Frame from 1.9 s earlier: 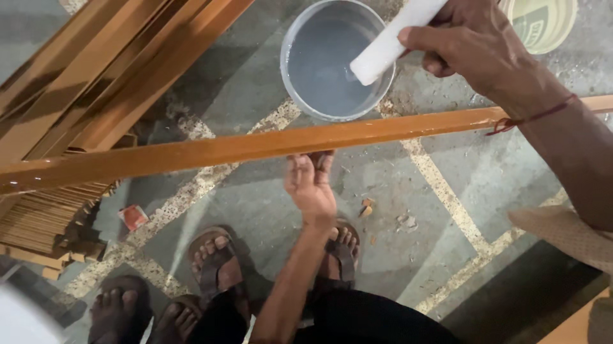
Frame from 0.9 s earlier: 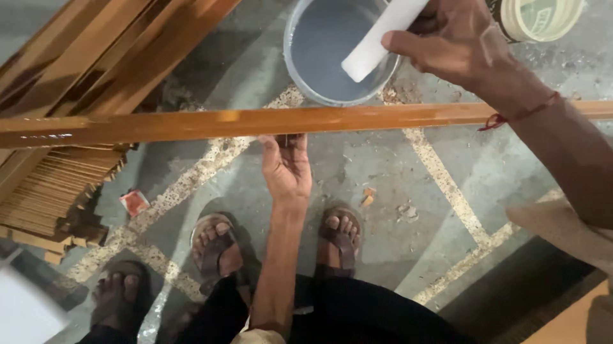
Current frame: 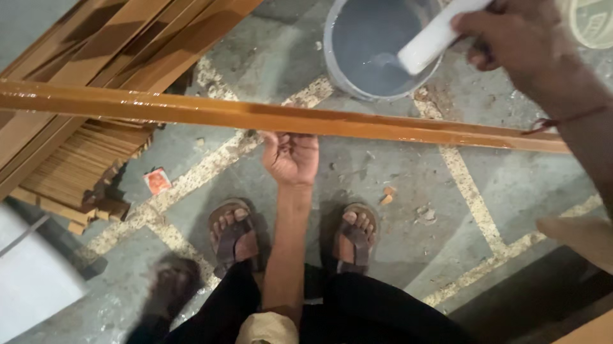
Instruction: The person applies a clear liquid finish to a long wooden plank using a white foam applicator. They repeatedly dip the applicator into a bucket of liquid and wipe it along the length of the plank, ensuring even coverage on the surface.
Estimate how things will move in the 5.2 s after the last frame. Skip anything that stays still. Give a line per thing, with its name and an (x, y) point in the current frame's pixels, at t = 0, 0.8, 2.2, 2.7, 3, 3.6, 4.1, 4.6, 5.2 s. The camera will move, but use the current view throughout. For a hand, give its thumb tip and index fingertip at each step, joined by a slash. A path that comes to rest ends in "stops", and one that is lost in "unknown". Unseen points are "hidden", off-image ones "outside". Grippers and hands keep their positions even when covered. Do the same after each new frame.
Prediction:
long wooden plank: (297, 120) (293, 124) (267, 123) (277, 124) (276, 123) (279, 125) (277, 130) (272, 132) (220, 123)
white foam applicator: (437, 36) (416, 96) (301, 105) (395, 130) (324, 111) (394, 140) (323, 135) (395, 151) (236, 123)
left hand: (263, 136)/(271, 118) (253, 138)/(259, 117) (258, 139)/(270, 115) (250, 136)/(257, 116) (244, 138)/(251, 120) (237, 140)/(243, 127) (215, 140)/(229, 137) (194, 141)/(208, 127) (230, 139)/(232, 120)
right hand: (465, 25)/(462, 26) (427, 111)/(427, 108) (307, 118)/(303, 101) (397, 138)/(393, 125) (322, 124)/(321, 104) (403, 147)/(399, 139) (325, 138)/(319, 125) (395, 157)/(391, 145) (225, 128)/(236, 111)

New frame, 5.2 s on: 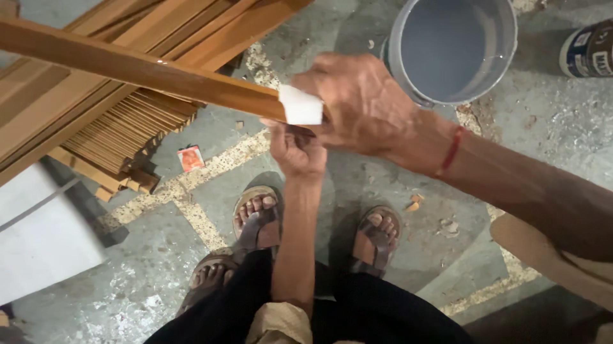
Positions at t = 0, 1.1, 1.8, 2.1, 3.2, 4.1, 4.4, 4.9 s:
long wooden plank: (270, 103) (338, 127) (361, 114) (358, 115) (362, 116) (356, 114) (352, 113) (347, 120)
white foam applicator: (302, 106) (481, 177) (490, 54) (499, 47) (527, 68) (458, 174) (416, 157) (424, 156)
left hand: (279, 121)/(282, 102) (255, 123)/(278, 108) (313, 114)/(312, 83) (298, 109)/(299, 73) (294, 104)/(301, 91) (282, 102)/(290, 87) (284, 107)/(291, 94) (266, 107)/(273, 92)
right hand: (289, 110)/(305, 94) (472, 180)/(469, 163) (482, 67)/(491, 51) (487, 61)/(510, 30) (520, 77)/(522, 82) (455, 187)/(457, 156) (408, 161)/(414, 133) (426, 169)/(425, 148)

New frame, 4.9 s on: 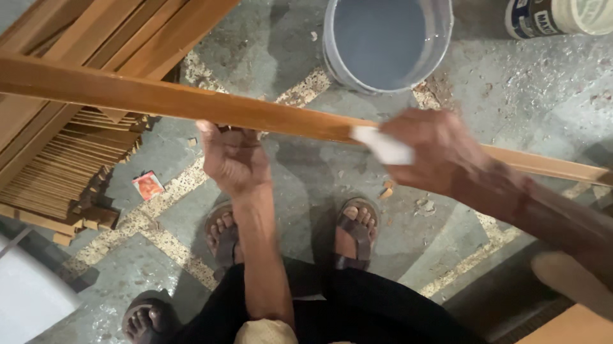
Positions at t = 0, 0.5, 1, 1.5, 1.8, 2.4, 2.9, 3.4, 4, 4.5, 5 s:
long wooden plank: (297, 121) (301, 127) (297, 121) (296, 128) (297, 125) (303, 126) (294, 131) (304, 133) (308, 131) (304, 116) (313, 113)
white foam applicator: (383, 145) (401, 140) (418, 152) (347, 140) (440, 157) (431, 160) (342, 133) (452, 156) (476, 48) (406, 30) (471, 17)
left hand: (206, 123)/(212, 105) (195, 127)/(206, 103) (190, 123)/(204, 99) (179, 127)/(197, 105) (177, 128)/(193, 103) (178, 126)/(189, 103) (193, 127)/(178, 97) (195, 133)/(179, 104) (227, 122)/(236, 103) (269, 127)/(269, 110) (247, 123)/(249, 110)
right hand: (388, 157)/(382, 137) (399, 142)/(395, 131) (414, 162)/(415, 144) (360, 156)/(352, 126) (434, 166)/(434, 149) (431, 170)/(427, 151) (338, 144)/(336, 131) (454, 157)/(449, 151) (459, 64)/(469, 39) (419, 42)/(418, 12) (495, 15)/(488, 21)

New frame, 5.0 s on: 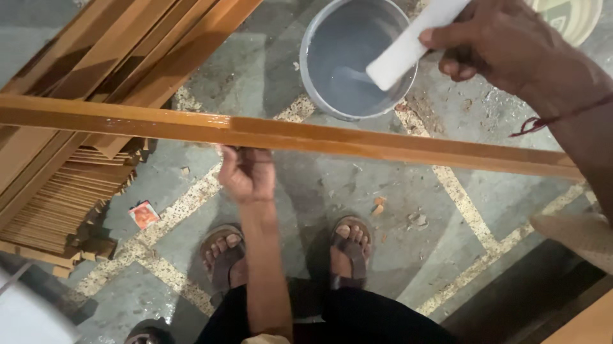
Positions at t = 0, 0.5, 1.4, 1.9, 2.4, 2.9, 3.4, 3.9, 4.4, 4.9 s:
long wooden plank: (287, 136) (288, 136) (282, 135) (283, 136) (280, 134) (271, 134) (272, 136) (285, 141) (284, 139) (296, 145)
white foam applicator: (414, 40) (411, 59) (371, 137) (423, 147) (393, 160) (322, 151) (381, 156) (339, 147) (427, 163) (379, 168)
left hand: (226, 150)/(227, 139) (234, 153)/(240, 134) (244, 152)/(244, 122) (241, 146)/(239, 122) (228, 140)/(241, 125) (233, 140)/(246, 129) (230, 143)/(243, 131) (227, 143)/(243, 133) (220, 143)/(236, 130) (215, 147)/(237, 130)
right hand: (433, 37)/(430, 42) (421, 65)/(423, 71) (374, 147)/(372, 131) (433, 155)/(437, 154) (395, 165)/(391, 148) (324, 153)/(312, 135) (389, 164)/(396, 162) (336, 146)/(330, 139) (429, 166)/(431, 163) (387, 175)/(388, 160)

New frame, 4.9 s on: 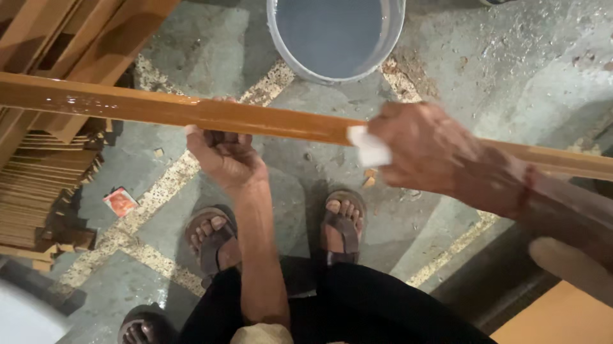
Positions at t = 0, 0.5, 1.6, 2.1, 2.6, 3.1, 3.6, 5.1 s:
long wooden plank: (278, 122) (276, 121) (259, 115) (259, 117) (259, 115) (251, 112) (259, 114) (291, 115)
white foam applicator: (370, 146) (446, 50) (431, 50) (326, 100) (402, 115) (289, 136) (430, 146) (374, 99)
left hand: (184, 128)/(209, 107) (196, 129)/(193, 99) (223, 132)/(220, 100) (221, 131)/(217, 104) (215, 128)/(214, 101) (217, 129)/(215, 101) (202, 127)/(207, 100) (268, 129)/(265, 115)
right hand: (379, 154)/(380, 136) (421, 79)/(429, 48) (426, 74)/(433, 59) (331, 109)/(336, 100) (389, 128)/(389, 109) (303, 132)/(294, 114) (433, 152)/(438, 152) (377, 119)/(387, 102)

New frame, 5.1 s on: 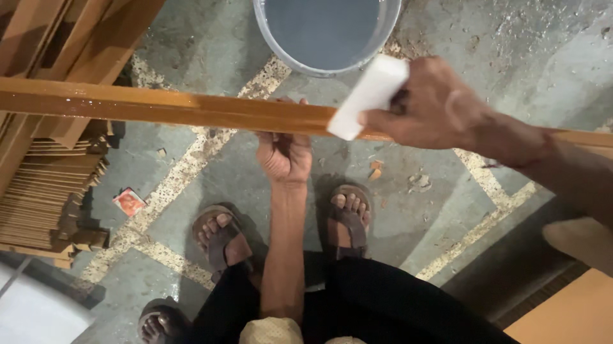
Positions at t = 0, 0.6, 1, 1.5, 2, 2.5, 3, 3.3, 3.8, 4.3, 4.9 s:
long wooden plank: (283, 117) (277, 121) (294, 129) (272, 138) (263, 119) (273, 114) (265, 105) (262, 105) (221, 96) (187, 90) (113, 81)
white foam applicator: (368, 96) (344, 106) (455, 132) (391, 15) outside (443, 35) (409, 143) (381, 149) (236, 118) (292, 127) (122, 91)
left hand: (260, 132)/(256, 118) (259, 129)/(266, 109) (249, 137)/(262, 120) (215, 137)/(221, 119) (242, 131)/(264, 109) (253, 133)/(260, 110) (247, 124)/(254, 108) (250, 122)/(259, 105) (259, 118)/(266, 99) (256, 119)/(265, 105) (260, 121)/(267, 96)
right hand: (371, 117)/(381, 97) (361, 116)/(358, 102) (462, 141)/(468, 135) (393, 36)/outside outside (450, 53)/(468, 40) (416, 163)/(412, 132) (383, 169)/(385, 139) (237, 108)/(234, 100) (298, 135)/(300, 125) (137, 87)/(145, 81)

